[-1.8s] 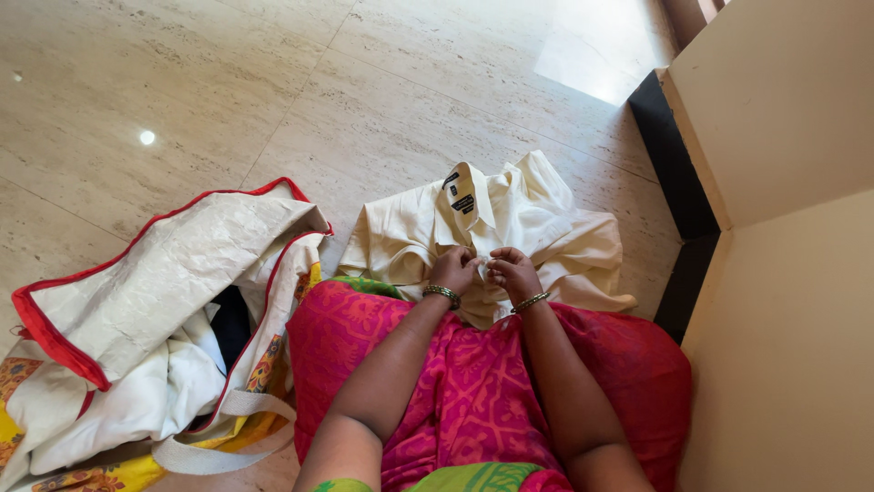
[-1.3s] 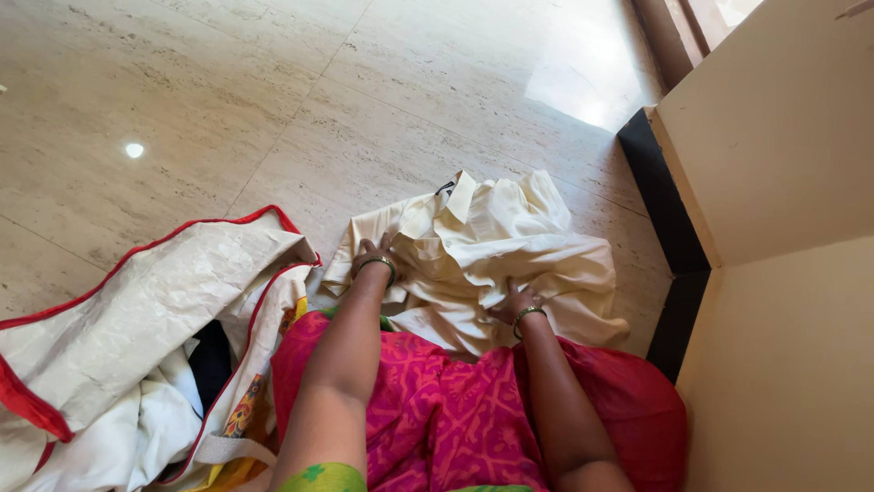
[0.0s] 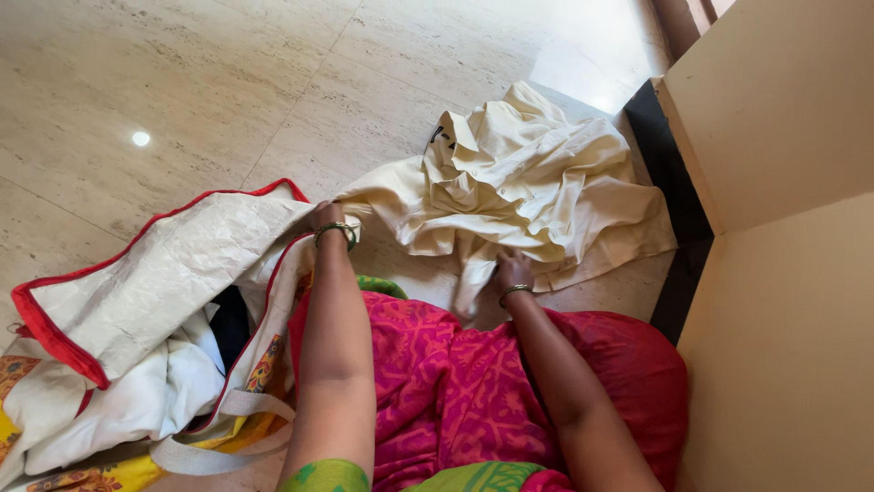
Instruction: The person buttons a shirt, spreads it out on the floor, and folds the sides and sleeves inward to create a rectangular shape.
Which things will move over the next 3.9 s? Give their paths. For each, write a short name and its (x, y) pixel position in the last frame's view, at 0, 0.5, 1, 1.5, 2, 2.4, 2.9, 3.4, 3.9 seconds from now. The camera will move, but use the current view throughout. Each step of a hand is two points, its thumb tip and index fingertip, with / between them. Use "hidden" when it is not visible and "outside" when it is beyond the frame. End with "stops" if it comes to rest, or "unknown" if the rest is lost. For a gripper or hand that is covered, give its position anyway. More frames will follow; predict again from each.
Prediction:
cream short-sleeved shirt: (519, 194) (483, 217) (489, 166) (536, 138) (502, 159) (498, 160) (503, 157) (497, 161) (496, 167)
left hand: (336, 202)/(337, 203) (219, 257)/(224, 237) (247, 104)/(252, 95) (264, 241)/(275, 227) (385, 291)/(383, 280) (371, 296)/(365, 270) (395, 284)/(366, 283) (442, 265)/(427, 236) (428, 297)/(422, 264)
right hand: (499, 266)/(495, 259) (690, 267)/(694, 261) (703, 119)/(696, 117) (727, 173)/(728, 163) (603, 235)/(612, 229) (580, 255)/(603, 238) (629, 267)/(654, 261) (632, 240)/(646, 245) (446, 249)/(451, 225)

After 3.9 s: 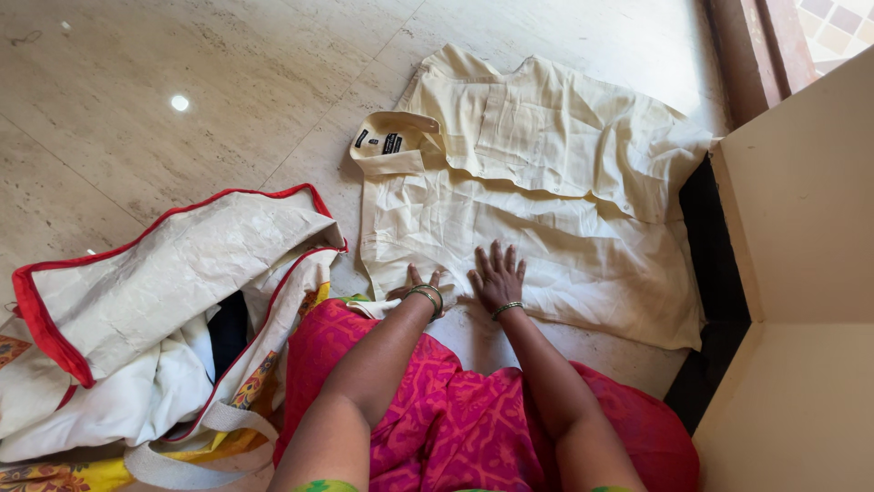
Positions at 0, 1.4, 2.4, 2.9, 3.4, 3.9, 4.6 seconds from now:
left hand: (443, 317)/(441, 282) (451, 314)/(439, 282) (452, 307)/(441, 278) (411, 315)/(416, 289) (427, 280)/(434, 256) (427, 325)/(436, 257) (403, 303)/(405, 301)
right hand: (469, 272)/(479, 247) (501, 265)/(511, 241) (496, 242)/(509, 218) (645, 272)/(671, 262) (415, 328)/(437, 275) (471, 294)/(465, 276) (445, 337)/(444, 331)

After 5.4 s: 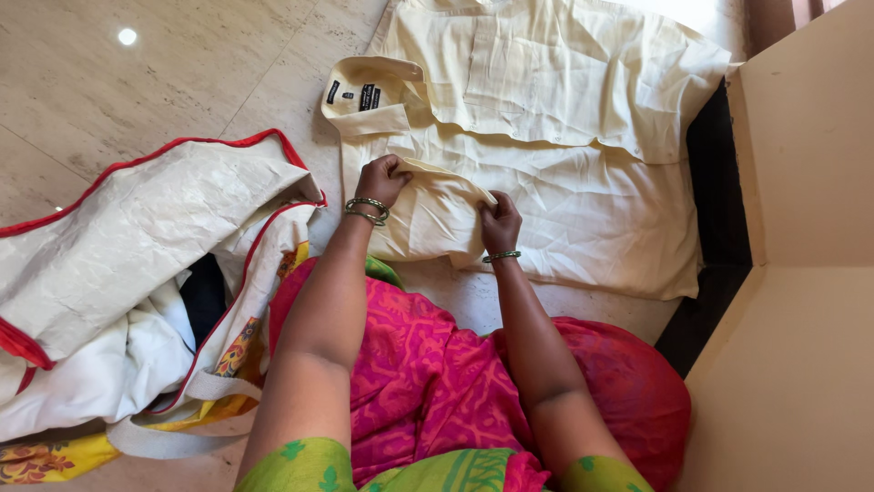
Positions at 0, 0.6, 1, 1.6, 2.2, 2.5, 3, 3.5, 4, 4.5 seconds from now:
cream short-sleeved shirt: (526, 144) (527, 151) (533, 153) (529, 152) (528, 148) (523, 153) (519, 171) (519, 171) (516, 178) (517, 235)
left hand: (411, 176)/(405, 170) (405, 229)/(380, 217) (407, 247)/(383, 217) (426, 224)/(415, 186) (436, 243)/(428, 200) (435, 248)/(425, 205) (431, 239)/(424, 211) (376, 187)/(341, 147) (362, 200)/(360, 163) (369, 233)/(358, 222)
right hand: (480, 202)/(484, 195) (497, 185)/(514, 179) (477, 238)/(509, 205) (452, 234)/(462, 209) (577, 212)/(595, 194) (617, 231)/(646, 221) (619, 261)/(652, 265) (651, 244)/(693, 240) (649, 274)/(664, 246) (657, 304)/(666, 297)

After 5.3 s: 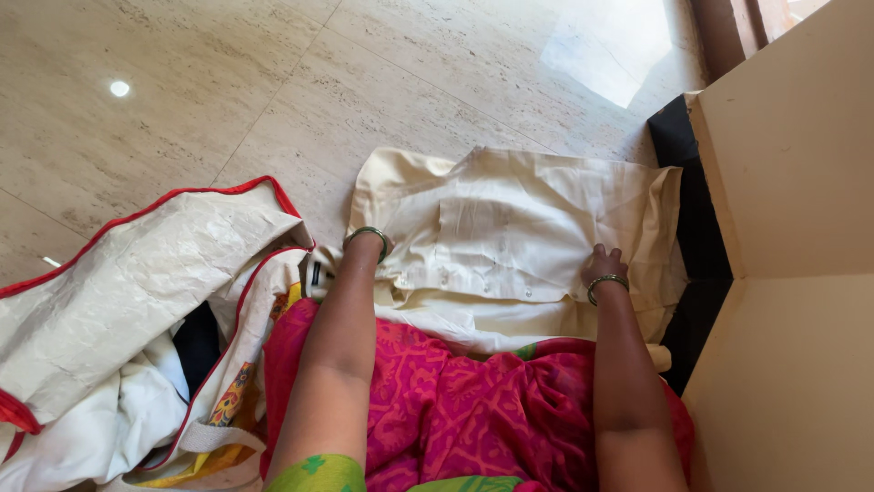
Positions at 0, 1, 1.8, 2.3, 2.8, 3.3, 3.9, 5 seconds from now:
cream short-sleeved shirt: (503, 262) (525, 270) (548, 285) (524, 241) (505, 259) (513, 260) (510, 258) (500, 244)
left hand: (395, 224)/(380, 212) (435, 263)/(476, 212) (480, 351)/(522, 348) (418, 211)/(414, 197) (368, 164)/(362, 164) (361, 177)/(348, 162) (381, 162)/(387, 167) (439, 206)/(435, 179)
right hand: (589, 271)/(595, 249) (573, 249)/(585, 240) (489, 261)/(461, 229) (565, 100)/(569, 94) (553, 160)/(551, 155) (524, 277)/(518, 269) (496, 248)/(502, 227) (528, 222)/(539, 200)

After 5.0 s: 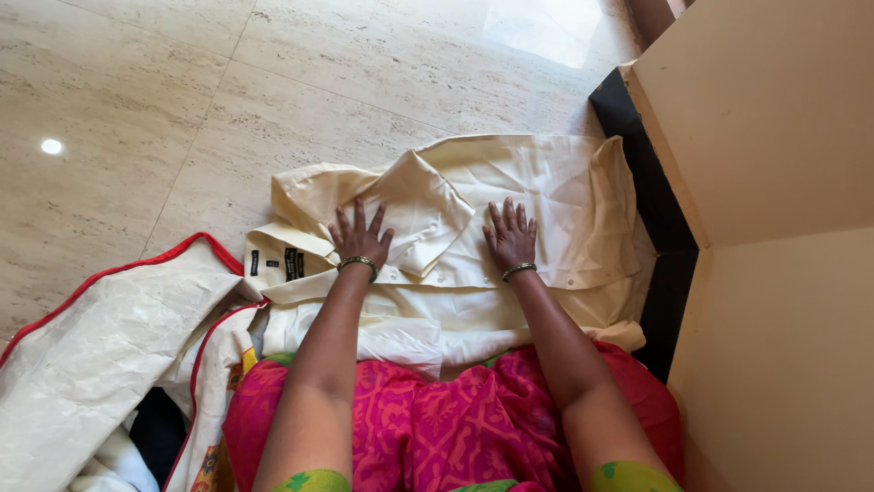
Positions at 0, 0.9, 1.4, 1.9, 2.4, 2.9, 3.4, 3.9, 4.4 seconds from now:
cream short-sleeved shirt: (462, 257) (464, 253) (455, 251) (451, 211) (449, 195) (458, 193) (455, 195) (455, 192) (457, 205)
left hand: (391, 232)/(382, 204) (391, 229)/(383, 197) (416, 296)/(404, 263) (412, 248)/(401, 214) (407, 229)/(398, 198) (320, 262)/(282, 242) (318, 275)/(288, 290) (307, 276)/(295, 280) (287, 285)/(287, 285)
right hand: (486, 229)/(493, 205) (571, 218)/(589, 202) (471, 285)/(491, 258) (476, 228)/(488, 201) (497, 208)/(504, 182) (612, 255)/(643, 247) (616, 302)/(614, 320) (620, 295)/(645, 289) (663, 300)/(671, 294)

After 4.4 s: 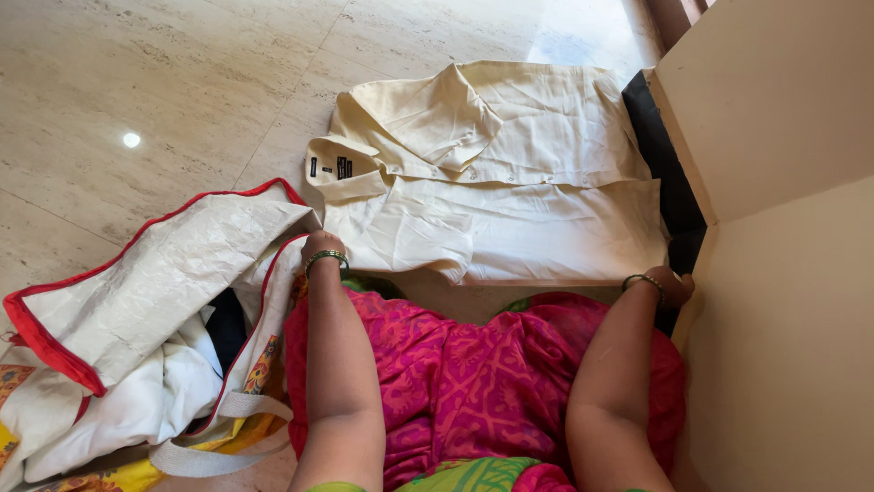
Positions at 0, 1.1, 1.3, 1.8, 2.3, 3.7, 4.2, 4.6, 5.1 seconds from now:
cream short-sleeved shirt: (492, 180) (485, 168) (484, 167) (484, 174) (480, 180) (478, 203) stops
left hand: (335, 241)/(335, 242) (328, 187)/(324, 188) (363, 177)/(348, 169) (423, 210)/(412, 189) (419, 219)/(406, 196) (415, 240)/(401, 216) (411, 238)/(398, 213) (408, 235)/(396, 209) (408, 229)/(395, 203)
right hand: (675, 280)/(683, 278) (619, 194)/(656, 182) (587, 195)/(610, 176) (567, 204)/(582, 189) (564, 215)/(581, 199) (550, 226)/(565, 202) (564, 222)/(579, 204) (602, 219)/(620, 203) (607, 216)/(624, 200)

